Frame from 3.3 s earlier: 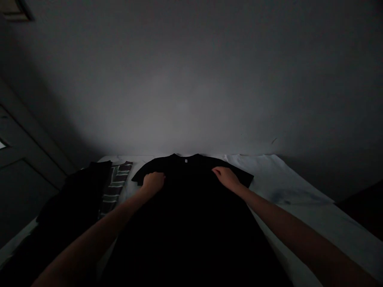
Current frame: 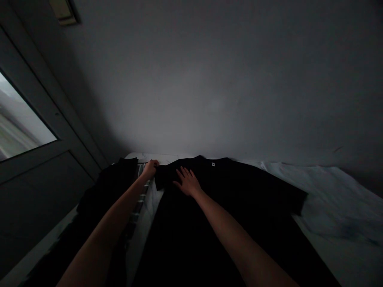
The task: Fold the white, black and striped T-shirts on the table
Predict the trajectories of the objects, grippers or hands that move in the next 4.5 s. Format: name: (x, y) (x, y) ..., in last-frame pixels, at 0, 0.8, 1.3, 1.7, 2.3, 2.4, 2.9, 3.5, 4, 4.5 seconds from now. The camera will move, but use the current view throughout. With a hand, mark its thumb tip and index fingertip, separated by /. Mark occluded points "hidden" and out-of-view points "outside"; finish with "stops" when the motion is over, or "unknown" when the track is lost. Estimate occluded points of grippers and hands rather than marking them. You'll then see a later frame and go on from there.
black T-shirt with white neck label: (212, 219) (215, 221) (214, 222) (215, 222) (221, 221) (221, 221) (208, 220) (212, 225) (212, 225) (212, 239)
left hand: (154, 170)/(158, 167) (162, 175)/(158, 171) (162, 178)/(162, 175) (163, 172)/(162, 170) (184, 168)/(183, 166) (210, 170)/(211, 164) (271, 194)/(268, 183) (196, 178)/(191, 169) (181, 208)/(177, 192) (158, 282)/(156, 246)

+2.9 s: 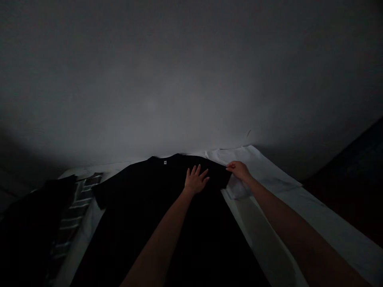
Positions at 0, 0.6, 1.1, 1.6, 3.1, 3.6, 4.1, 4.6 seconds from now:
black T-shirt with white neck label: (168, 219) (174, 222) (174, 222) (174, 235) (193, 223) (184, 219) (181, 218) (180, 219)
left hand: (210, 179)/(209, 171) (148, 182)/(143, 175) (127, 219)/(125, 203) outside/(94, 273) (161, 263)/(163, 244) (137, 174)/(142, 165) (148, 160)/(152, 159) (154, 162)/(158, 161)
right hand: (227, 170)/(227, 169) (178, 185)/(179, 174) (142, 179)/(144, 171) (125, 179)/(118, 173) (164, 159)/(163, 167) unknown

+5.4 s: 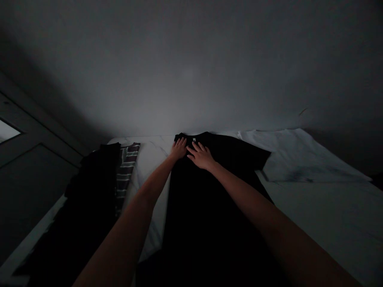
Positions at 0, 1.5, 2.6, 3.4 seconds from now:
black T-shirt with white neck label: (206, 195) (223, 227) (224, 223) (220, 212)
left hand: (186, 146)/(187, 140) outside outside (164, 262)/(173, 238)
right hand: (190, 157)/(189, 148) (195, 279)/outside outside (189, 277)/(181, 240)

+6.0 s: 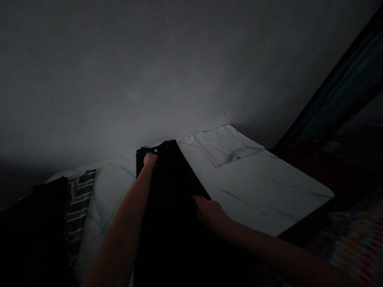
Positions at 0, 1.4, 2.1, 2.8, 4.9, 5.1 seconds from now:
black T-shirt with white neck label: (174, 203) (170, 202) (169, 198) (174, 207) (163, 165) (164, 167)
left hand: (156, 157)/(155, 158) (143, 154)/(137, 153) (139, 155)/(133, 153) (214, 228)/(220, 219) (136, 146)/(136, 145) (138, 150)/(134, 149)
right hand: (199, 207)/(192, 201) (185, 159)/(186, 158) (175, 150)/(176, 145) (238, 249)/(235, 237) (171, 138)/(173, 139) (171, 141)/(174, 139)

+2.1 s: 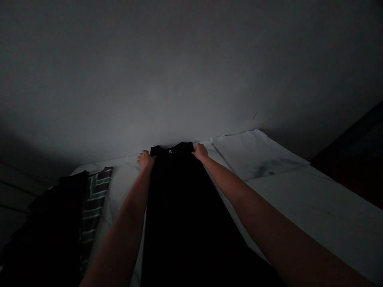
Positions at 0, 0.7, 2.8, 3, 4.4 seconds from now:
black T-shirt with white neck label: (183, 206) (185, 211) (180, 169) (181, 172) (197, 217)
left hand: (154, 155)/(148, 152) (240, 265)/(248, 254) (152, 145)/(152, 144) (154, 149)/(150, 148) (174, 202)/(172, 197)
right hand: (192, 153)/(193, 148) outside/(268, 282) (188, 139)/(190, 140) (188, 142)/(191, 140) (220, 197)/(220, 197)

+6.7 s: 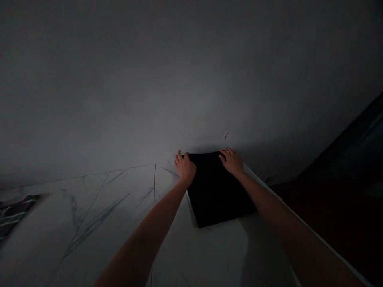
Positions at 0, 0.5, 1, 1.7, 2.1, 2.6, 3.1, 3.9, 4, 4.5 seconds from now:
left hand: (190, 163)/(187, 154) (207, 173)/(200, 164) outside outside outside/(150, 246) (71, 221)/(67, 214) (62, 233)/(62, 230) outside outside outside/(6, 286)

